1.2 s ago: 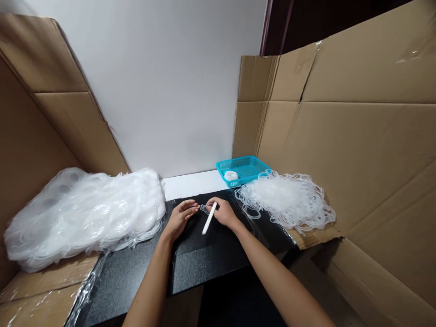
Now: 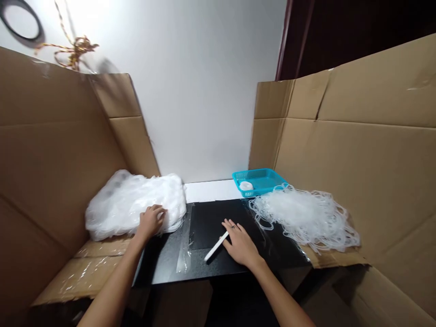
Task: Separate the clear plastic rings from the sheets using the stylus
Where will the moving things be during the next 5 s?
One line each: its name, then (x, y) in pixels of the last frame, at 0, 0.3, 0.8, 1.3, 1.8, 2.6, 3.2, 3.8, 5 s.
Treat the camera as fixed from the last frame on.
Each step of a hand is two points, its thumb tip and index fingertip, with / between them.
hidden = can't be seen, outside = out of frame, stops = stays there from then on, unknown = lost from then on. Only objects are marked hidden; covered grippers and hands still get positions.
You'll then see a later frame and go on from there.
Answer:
white stylus: (217, 245) (218, 245) (216, 239) (214, 231) (157, 242) (160, 240) (167, 241) (165, 243) (162, 244)
left hand: (164, 214)/(167, 213) (175, 216)/(173, 214) (171, 209)/(168, 205) (171, 203)/(162, 208) (170, 211)/(166, 218) (166, 210)/(163, 215) (170, 220)/(170, 218) (169, 211)/(168, 213) unknown
right hand: (223, 238)/(221, 223) (226, 239)/(222, 229) (224, 234)/(221, 226) (224, 227)/(221, 220) (168, 231)/(164, 221) (171, 228)/(168, 216) (171, 223)/(169, 216) (172, 226)/(167, 214) (170, 229)/(166, 220)

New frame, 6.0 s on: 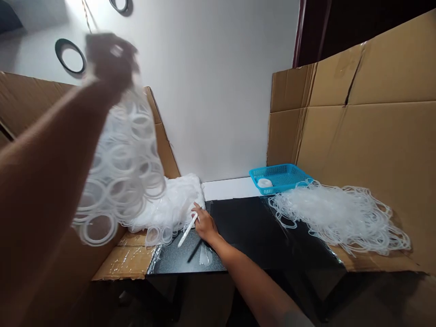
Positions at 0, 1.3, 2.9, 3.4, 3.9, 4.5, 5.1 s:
white stylus: (188, 230) (273, 196) hidden hidden (237, 185) (234, 216) (236, 218)
clear plastic sheet of rings: hidden (228, 232) hidden hidden (232, 207) (229, 207) (226, 214)
right hand: (195, 217)/(191, 212) (250, 177)/(247, 181) unknown

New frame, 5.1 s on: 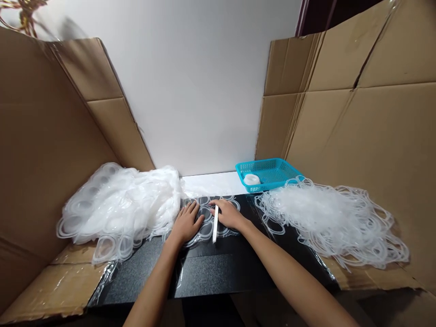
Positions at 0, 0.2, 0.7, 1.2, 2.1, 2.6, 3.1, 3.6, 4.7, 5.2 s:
white stylus: (215, 223) (234, 207) (245, 205) (247, 214) (250, 213) (249, 215) (250, 212) (250, 211) (249, 211) (246, 205)
left hand: (202, 216)/(200, 205) (197, 213)/(191, 204) (187, 214)/(192, 207) (231, 248)/(228, 232) (233, 247)/(230, 231) (233, 248)/(230, 232) (234, 247)/(231, 232) (234, 246)/(232, 233) (235, 246)/(231, 235) (231, 244)/(232, 236)
right hand: (211, 210)/(207, 203) (215, 199)/(210, 196) (224, 216)/(227, 216) (227, 222)/(223, 222) (231, 225)/(227, 226) (232, 225)/(227, 227) (232, 225)/(228, 222) (234, 224)/(235, 223) (234, 212)/(228, 208) (231, 223)/(232, 223)

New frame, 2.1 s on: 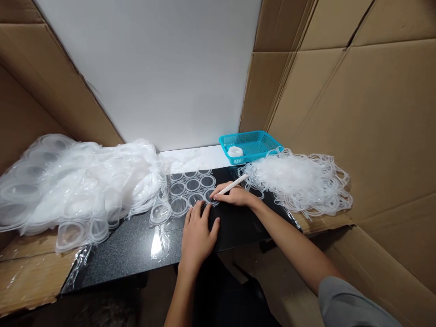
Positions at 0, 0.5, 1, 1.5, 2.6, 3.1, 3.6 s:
right hand: (213, 198)/(209, 199) (214, 198)/(209, 200) (214, 198)/(211, 196) (216, 197)/(217, 196) (216, 186)/(210, 182) (214, 196)/(214, 196) (213, 198)/(211, 199)

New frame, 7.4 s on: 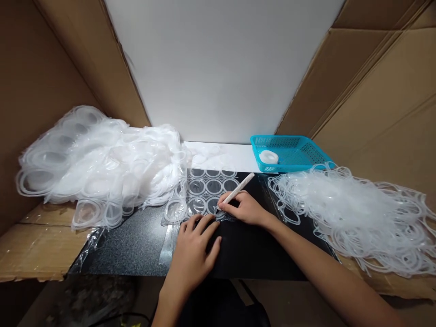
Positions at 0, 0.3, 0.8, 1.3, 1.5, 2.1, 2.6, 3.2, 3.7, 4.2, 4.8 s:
white stylus: (238, 190) (239, 191) (241, 193) (241, 194) (241, 199) (240, 221) (247, 197) (209, 196) (216, 193) (217, 194) (222, 229)
left hand: (216, 238)/(221, 224) (215, 237)/(222, 223) (216, 236)/(221, 218) (217, 236)/(221, 218) (218, 235)/(220, 215) (218, 234)/(218, 215) (219, 236)/(219, 223) (194, 231)/(199, 220) (195, 232)/(199, 221) (195, 232)/(199, 221) (195, 231)/(199, 217)
right hand: (218, 206)/(218, 208) (219, 206)/(217, 208) (220, 208)/(219, 210) (219, 207)/(217, 210) (219, 209)/(215, 213) (218, 212)/(211, 212) (231, 185)/(224, 182) (195, 207)/(194, 209) (198, 208)/(197, 210) (198, 210)/(196, 212) (199, 218)/(192, 219)

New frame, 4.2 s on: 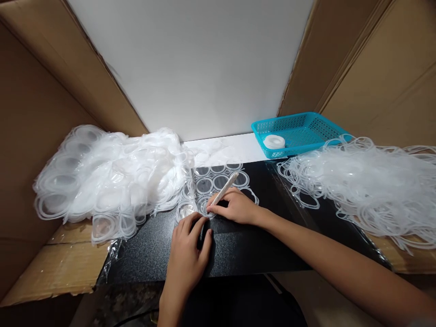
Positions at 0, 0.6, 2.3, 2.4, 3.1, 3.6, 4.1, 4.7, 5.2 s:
white stylus: (224, 190) (234, 224) (272, 204) (264, 197) (254, 200) (249, 172) (194, 204) (192, 205) (194, 213)
clear plastic sheet of rings: (211, 186) (212, 186) (215, 190) (215, 189) (217, 191) (206, 196) (216, 194) stops
left hand: (208, 231)/(210, 219) (208, 230)/(210, 215) (201, 205)/(202, 211) (195, 205)/(200, 210) (196, 206)/(194, 218) (174, 224)/(172, 219) (177, 237)/(181, 224) (186, 238)/(186, 223) (182, 243)/(186, 235)
right hand: (207, 209)/(206, 210) (210, 217)/(203, 218) (255, 195)/(246, 193) (252, 193)/(245, 196) (254, 196)/(246, 196) (224, 183)/(219, 188) (178, 225)/(180, 227) (178, 228)/(180, 230) (180, 233)/(176, 236)

